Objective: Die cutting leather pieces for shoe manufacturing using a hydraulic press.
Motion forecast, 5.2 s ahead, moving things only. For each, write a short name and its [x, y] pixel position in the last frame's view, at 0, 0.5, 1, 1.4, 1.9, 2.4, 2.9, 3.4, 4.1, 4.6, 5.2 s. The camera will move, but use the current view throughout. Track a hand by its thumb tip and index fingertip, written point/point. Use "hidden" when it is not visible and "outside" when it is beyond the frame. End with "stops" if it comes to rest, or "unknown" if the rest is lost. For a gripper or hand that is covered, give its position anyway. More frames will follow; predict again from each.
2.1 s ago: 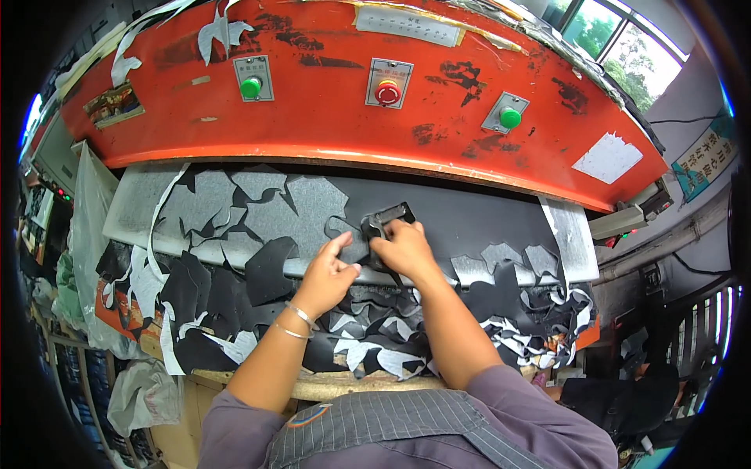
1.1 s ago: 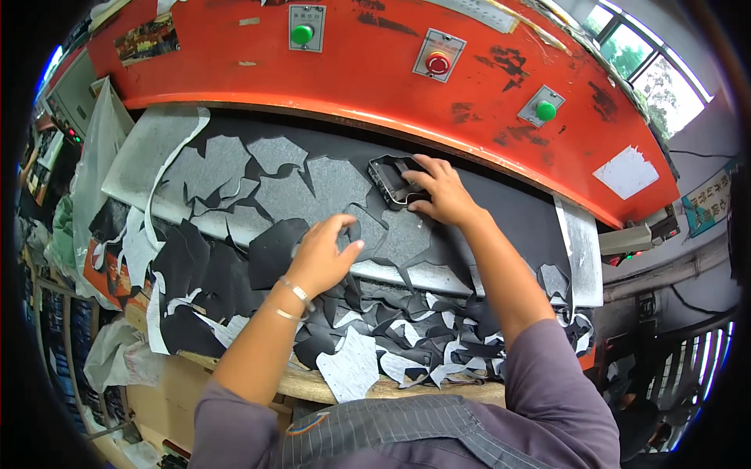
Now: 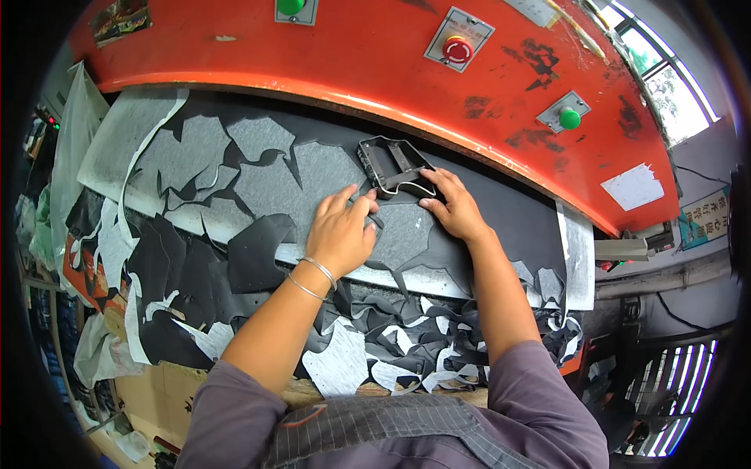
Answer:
metal cutting die: [397, 168] [405, 202] [405, 202] [405, 202] [381, 160] [430, 295] [473, 238] [466, 231] [451, 225] [448, 226] [453, 263]
sliding press table with wooden handle: [338, 263] [338, 263] [332, 265] [342, 252] [363, 262] stops
white-backed leather offcut: hidden hidden hidden hidden hidden [399, 230] [391, 244] [439, 258] stops
left hand: [370, 228]/[371, 210] [240, 42]/[236, 61] [327, 385]/[318, 381] [329, 374]/[320, 374] [354, 295]/[356, 285] [382, 300]/[396, 255] [360, 263]/[365, 251] [330, 293]/[332, 237] [387, 258]/[391, 216] [395, 264]/[400, 216] [189, 133]/[204, 131]
right hand: [423, 203]/[424, 172] [612, 152]/[632, 154] [354, 413]/[354, 377] [359, 397]/[356, 371] [353, 182]/[374, 147] [391, 306]/[384, 278] [470, 204]/[466, 226] [450, 259]/[469, 238] [447, 251]/[461, 222] [453, 255]/[464, 228] [586, 235]/[614, 220]

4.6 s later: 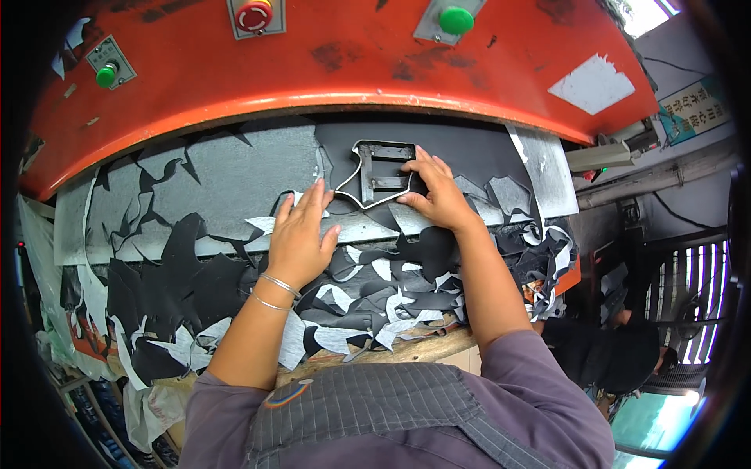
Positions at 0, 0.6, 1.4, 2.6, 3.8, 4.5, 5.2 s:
metal cutting die: [379, 174] [366, 215] hidden [432, 221] [420, 195] [369, 138] [363, 135]
sliding press table with wooden handle: [329, 234] [329, 234] [319, 246] stops
left hand: [335, 230]/[320, 180] [99, 195]/[112, 186] [356, 345]/[355, 328] [416, 250]/[398, 199] [335, 189]/[328, 175] [342, 189]/[342, 173] [346, 192]/[344, 176]
right hand: [401, 201]/[405, 169] [522, 139]/[561, 111] [381, 336]/[378, 319] [429, 211]/[417, 201] [431, 167]/[431, 164] [404, 161]/[398, 123] [405, 167]/[394, 139]

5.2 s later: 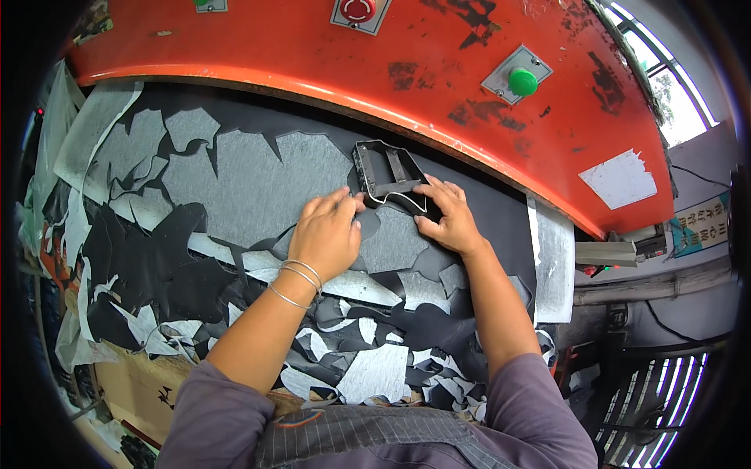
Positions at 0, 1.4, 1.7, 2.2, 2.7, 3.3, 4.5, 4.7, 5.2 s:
metal cutting die: [391, 176] hidden [384, 172] [364, 157] [358, 273] [437, 205] [440, 221] [448, 232] [445, 223]
sliding press table with wooden handle: [311, 270] [314, 253] [320, 244] [337, 269] stops
left hand: [355, 227]/[358, 210] [321, 381]/[321, 361] [318, 391]/[310, 366] [324, 248]/[305, 243] [353, 276]/[345, 225] [397, 265]/[394, 241] [404, 286]/[403, 265] [410, 294]/[411, 271] [395, 258]/[389, 229]
right hand: [418, 221]/[418, 189] [363, 378]/[368, 361] [364, 389]/[367, 365] [367, 196]/[370, 163] [356, 320]/[354, 277] [421, 207]/[448, 212] [434, 266]/[457, 220] [441, 275]/[463, 230] [447, 262]/[483, 214]

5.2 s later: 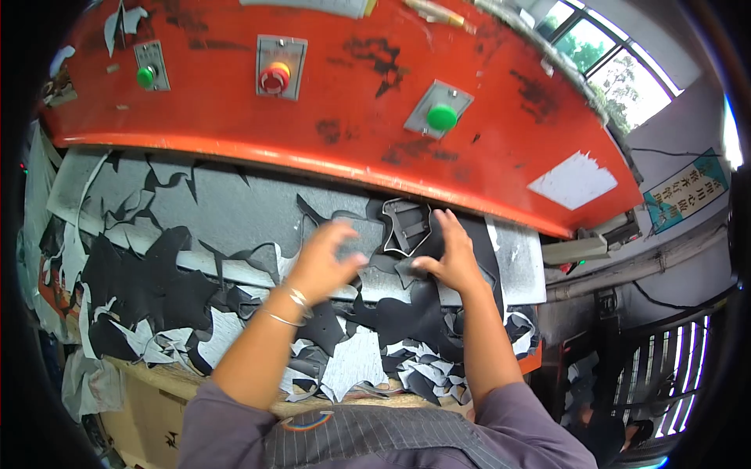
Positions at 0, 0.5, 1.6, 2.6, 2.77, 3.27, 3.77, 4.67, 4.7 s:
metal cutting die: [406, 226] hidden [390, 210] [371, 177] [373, 181] [372, 175] [387, 191] hidden hidden
sliding press table with wooden handle: [293, 281] [293, 281] [293, 281] [293, 281] [293, 281] [293, 281] [293, 281] [312, 276] [310, 274]
left hand: [361, 260]/[353, 236] [126, 153]/[126, 176] [359, 308]/[353, 283] [371, 260]/[355, 222] [357, 227]/[345, 197] [355, 214]/[344, 186] [229, 147]/[205, 129] [333, 380]/[328, 381] [331, 379]/[326, 380]
right hand: [413, 262]/[440, 212] [426, 217]/[451, 218] [370, 230]/[398, 217] [391, 199]/[379, 175] [393, 208]/[394, 170] [398, 201]/[401, 162] [418, 185]/[433, 158] [373, 395]/[374, 377] [373, 394]/[374, 376]

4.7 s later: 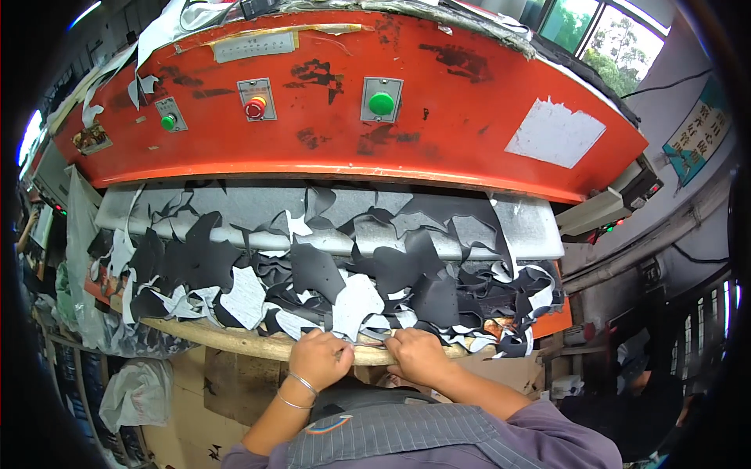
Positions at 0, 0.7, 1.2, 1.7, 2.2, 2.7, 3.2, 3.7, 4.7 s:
metal cutting die: hidden [366, 176] [345, 252] [432, 228] [423, 227] [429, 213] [442, 214] stops
sliding press table with wooden handle: [331, 256] [371, 247] stops
left hand: [350, 348]/[346, 351] [415, 311]/[413, 305] [365, 260]/[346, 201] [373, 253]/[369, 226] [347, 285]/[338, 276] [403, 245]/[395, 232] [409, 242]/[410, 226] [410, 244]/[414, 229] [400, 216]/[409, 206]
right hand: [394, 368]/[393, 348] [370, 193]/[372, 167] [361, 260]/[355, 244] [424, 204]/[428, 216] [414, 216]/[417, 224] [425, 218]/[430, 204] [451, 212]/[462, 225] [457, 234]/[459, 212] [443, 249]/[457, 209]

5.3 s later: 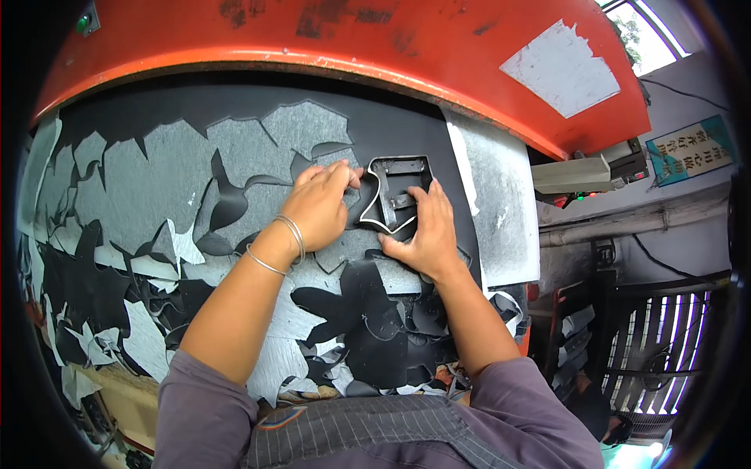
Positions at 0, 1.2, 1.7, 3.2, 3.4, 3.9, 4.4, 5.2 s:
metal cutting die: [397, 193] hidden hidden [417, 187] [423, 188] [429, 196] [431, 195] hidden
sliding press table with wooden handle: [282, 258] [282, 258] [274, 268] [304, 258] stops
black leather piece: hidden hidden hidden [357, 178] [363, 181] [370, 187] [248, 299] hidden
left hand: [333, 203]/[349, 186] [177, 312]/[180, 309] [237, 355]/[233, 355] [340, 182]/[316, 166] [339, 179]/[325, 170] [360, 169]/[344, 162] [231, 318]/[213, 320] unknown
right hand: [386, 238]/[415, 189] [298, 351]/[323, 323] [301, 369]/[299, 348] [417, 231]/[440, 197] [427, 232]/[445, 201] [435, 237]/[453, 210] [437, 237]/[454, 209] [226, 164]/[274, 134]

